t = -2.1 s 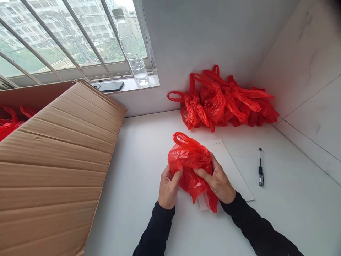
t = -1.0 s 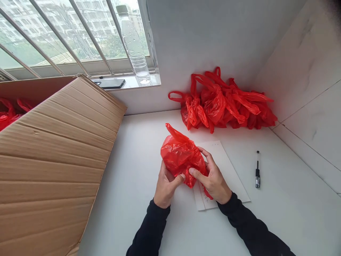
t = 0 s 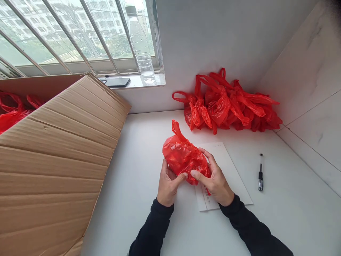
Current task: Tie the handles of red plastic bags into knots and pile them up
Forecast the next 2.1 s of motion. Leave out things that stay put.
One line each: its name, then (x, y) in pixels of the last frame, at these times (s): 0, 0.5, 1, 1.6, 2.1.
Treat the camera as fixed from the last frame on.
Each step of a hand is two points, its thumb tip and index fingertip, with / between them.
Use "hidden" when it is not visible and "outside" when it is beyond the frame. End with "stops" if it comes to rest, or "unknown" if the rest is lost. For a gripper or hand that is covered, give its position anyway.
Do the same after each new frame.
right hand: (193, 169)/(198, 149) (195, 168)/(197, 150) (194, 169)/(196, 151) (196, 174)/(197, 152) (203, 172)/(200, 156)

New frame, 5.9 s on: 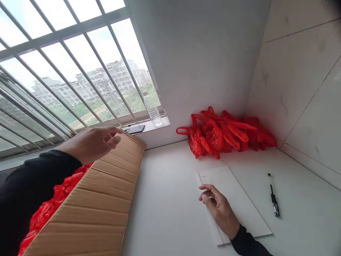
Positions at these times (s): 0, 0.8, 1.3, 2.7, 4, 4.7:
red plastic bag: (198, 144) (196, 149) (200, 187) (207, 198) (210, 194) (202, 190)
left hand: (120, 139)/(122, 135) (188, 145)/(189, 142) (203, 165)/(206, 156) (195, 190)/(198, 188) (200, 193)/(197, 184) (199, 194)/(195, 183)
right hand: (204, 194)/(200, 190) (211, 182)/(208, 176) (207, 188)/(202, 186) (207, 191)/(209, 195) (211, 188)/(209, 187) (206, 194)/(204, 188)

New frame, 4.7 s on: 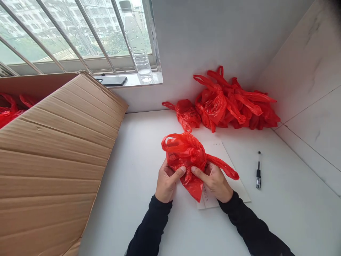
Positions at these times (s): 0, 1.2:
red plastic bag: (189, 163) (188, 156)
left hand: (184, 166)/(181, 155) (189, 172)/(178, 151)
right hand: (193, 167)/(191, 160) (195, 166)/(195, 149)

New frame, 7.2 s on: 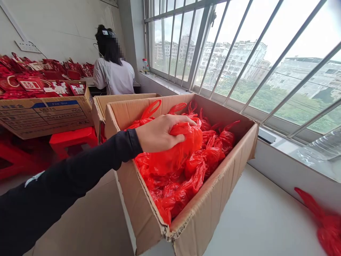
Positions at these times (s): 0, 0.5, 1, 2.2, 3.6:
red plastic bag: (329, 231) (329, 231) (329, 231) (329, 231) outside
left hand: (183, 141)/(197, 127) (207, 172)/(206, 158) unknown

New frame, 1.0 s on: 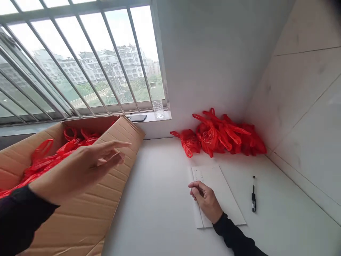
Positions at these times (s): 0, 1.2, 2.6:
red plastic bag: (189, 142) (189, 142) (195, 181)
left hand: (137, 154)/(135, 146) (181, 153)/(175, 149) (200, 199)/(209, 202)
right hand: (192, 187)/(188, 188) (206, 177)/(202, 178) (205, 181)/(205, 178)

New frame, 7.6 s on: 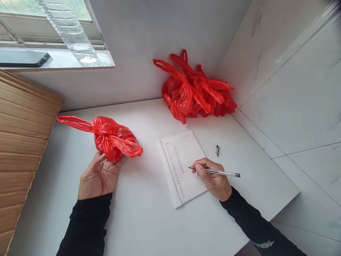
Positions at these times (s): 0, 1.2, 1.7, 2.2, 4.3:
red plastic bag: (113, 138) (120, 138) (121, 138) (121, 138) (107, 150)
black and clear pen: (214, 171) (209, 173) (212, 174) (210, 172) (200, 167)
pen cap: (217, 150) (217, 150) (217, 150) (217, 150) (179, 157)
left hand: (108, 152)/(107, 138) (114, 152)/(106, 135) (114, 152)/(110, 136) (115, 152)/(111, 136) (139, 190)/(141, 178)
right hand: (197, 167)/(193, 168) (192, 177)/(189, 177) (193, 177)/(191, 178) (194, 177)/(191, 177) (185, 163)/(188, 158)

